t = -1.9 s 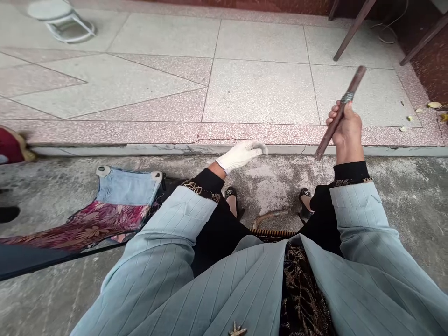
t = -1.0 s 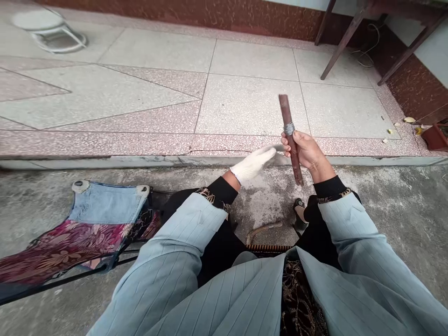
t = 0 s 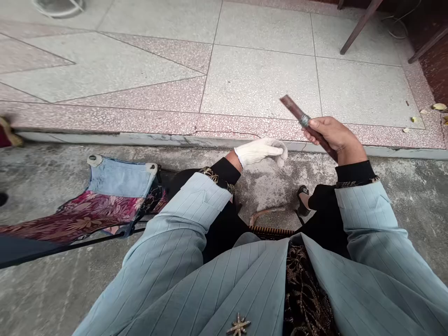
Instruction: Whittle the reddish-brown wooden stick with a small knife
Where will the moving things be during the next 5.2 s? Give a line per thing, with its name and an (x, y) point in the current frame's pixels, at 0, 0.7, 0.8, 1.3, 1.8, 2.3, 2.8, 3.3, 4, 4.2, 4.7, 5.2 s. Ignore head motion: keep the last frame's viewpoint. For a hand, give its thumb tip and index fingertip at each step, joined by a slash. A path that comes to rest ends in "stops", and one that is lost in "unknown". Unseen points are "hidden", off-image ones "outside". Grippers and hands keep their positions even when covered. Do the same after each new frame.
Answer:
reddish-brown wooden stick wrapped with wire: (312, 131) (305, 129) (307, 128) (311, 123) (304, 126) (296, 140) (290, 134) (295, 138) (291, 139) (289, 138) (292, 134) (291, 144)
left hand: (288, 153)/(287, 159) (288, 141)/(287, 147) (289, 142)/(289, 146) (289, 145)/(289, 137) (286, 141)/(287, 141) (281, 138)/(280, 137) (275, 138)/(274, 138) (281, 143)/(280, 144) (275, 139)/(274, 140) (274, 140)/(274, 141) (276, 137)/(277, 137) (277, 143)/(281, 137)
right hand: (306, 119)/(306, 132) (290, 127)/(296, 128) (290, 123)/(298, 126) (294, 122)/(300, 122) (289, 129)/(295, 122) (280, 138)/(286, 133) (280, 138)/(285, 136) (282, 137)/(288, 134) (278, 138)/(281, 138) (276, 138)/(282, 139) (281, 134)/(285, 136) (280, 141)/(283, 145)

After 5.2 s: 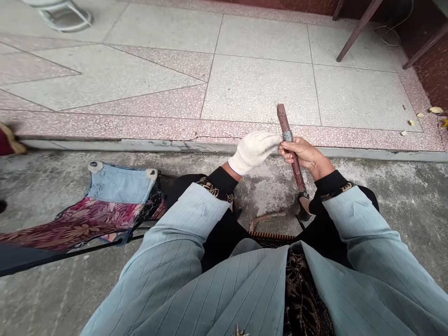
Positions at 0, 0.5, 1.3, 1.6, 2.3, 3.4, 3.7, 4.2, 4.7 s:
left hand: (277, 147)/(280, 141) (274, 150)/(275, 151) (274, 146)/(276, 139) (276, 146)/(278, 142) (279, 149)/(282, 141) (277, 149)/(282, 146) (279, 153)/(281, 150) (278, 158)/(278, 155) (276, 151)/(277, 154)
right hand: (279, 145)/(283, 149) (278, 152)/(282, 151) (279, 146)/(282, 144) (279, 146)/(281, 144) (282, 142)/(285, 142) (278, 152)/(284, 151) (280, 156)/(287, 156) (280, 158)/(286, 157) (278, 152)/(284, 152)

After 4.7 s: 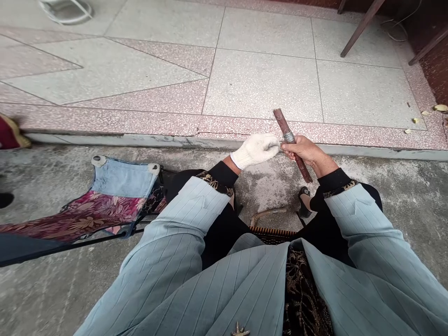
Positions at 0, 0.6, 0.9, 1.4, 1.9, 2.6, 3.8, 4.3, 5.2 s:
reddish-brown wooden stick wrapped with wire: (292, 145) (293, 138) (292, 137) (291, 142) (291, 154) (316, 136) (311, 157) (308, 136) (303, 142)
left hand: (277, 148)/(279, 151) (289, 147)/(289, 144) (282, 149)/(279, 145) (278, 147)/(276, 144) (281, 157)/(278, 159) (278, 153)/(281, 155) (275, 149)/(277, 152) (282, 158)/(285, 162) (286, 150)/(287, 155)
right hand: (280, 149)/(285, 149) (285, 139)/(290, 141) (292, 141)/(291, 141) (288, 146)/(290, 147) (284, 157)/(281, 160) (303, 130)/(306, 131) (304, 165)/(299, 166) (301, 137)/(302, 141) (298, 146)/(295, 149)

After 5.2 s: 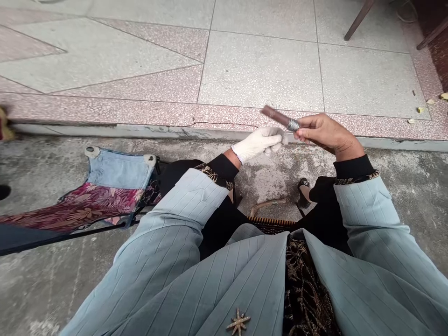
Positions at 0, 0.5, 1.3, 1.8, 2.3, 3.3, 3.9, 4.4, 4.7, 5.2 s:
reddish-brown wooden stick wrapped with wire: (302, 131) (315, 144) (312, 122) (307, 135) (322, 136) (308, 150) (312, 112) (305, 161) (306, 136) (315, 148)
left hand: (285, 139)/(286, 145) (280, 149)/(280, 152) (282, 149)/(282, 154) (278, 145)/(279, 149) (276, 146)/(273, 151) (266, 150)/(266, 151) (279, 155)/(276, 159) (269, 139)/(269, 145) (275, 151)/(273, 155) (275, 161)/(272, 166)
right hand: (297, 135)/(294, 138) (301, 150)/(303, 151) (305, 125)/(305, 126) (299, 142)/(293, 145) (308, 139)/(308, 143) (294, 157)/(297, 160) (304, 113)/(302, 118) (299, 171)/(297, 174) (296, 141)/(295, 146) (294, 158)/(299, 159)

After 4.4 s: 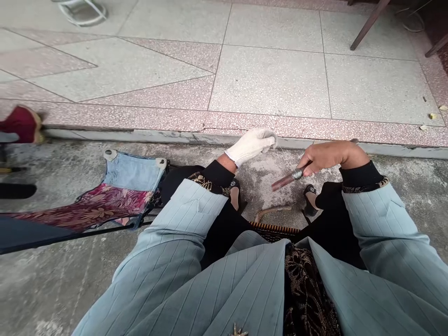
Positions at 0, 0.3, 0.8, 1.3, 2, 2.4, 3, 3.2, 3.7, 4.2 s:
reddish-brown wooden stick wrapped with wire: (312, 165) (314, 140) (323, 153) (320, 131) (311, 164) (321, 122) (307, 168) (310, 137) (322, 143) (306, 154)
left hand: (276, 143)/(277, 149) (282, 155)/(279, 159) (282, 165)/(278, 170) (289, 158)/(285, 164) (289, 161)/(286, 163) (292, 158)/(287, 163) (283, 152)/(282, 155) (284, 148)/(282, 153) (289, 162)/(286, 166) (286, 152)/(284, 156)
right hand: (306, 176)/(304, 178) (304, 145)/(303, 150) (301, 163)/(306, 163) (308, 130)/(313, 140) (304, 172)/(303, 175) (309, 124)/(312, 129) (297, 179)/(297, 174) (297, 144)/(298, 150) (303, 145)/(308, 146) (298, 160)/(296, 164)

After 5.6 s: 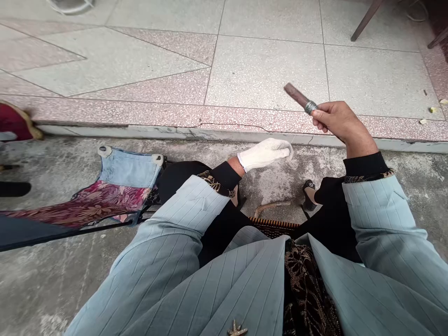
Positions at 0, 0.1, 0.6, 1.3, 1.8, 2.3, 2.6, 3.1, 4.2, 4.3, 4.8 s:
reddish-brown wooden stick wrapped with wire: (319, 115) (319, 123) (305, 150) (313, 146) (316, 122) (319, 140) (305, 159) (313, 127) (310, 124) (315, 134) (307, 159)
left hand: (294, 154)/(290, 161) (292, 154)/(288, 160) (285, 148)/(282, 154) (287, 161)/(282, 166) (288, 144)/(285, 153) (287, 153)/(281, 160) (284, 150)/(281, 154) (291, 157)/(284, 163) (287, 151)/(283, 157) stops
right hand: (306, 113)/(311, 122) (304, 124)/(309, 128) (295, 157)/(294, 161) (298, 151)/(302, 152) (308, 124)/(312, 132) (304, 143)/(306, 145) (299, 166)/(297, 168) (302, 126)/(305, 130) (300, 126)/(303, 130) (299, 134)/(303, 136) (301, 167)/(302, 168)

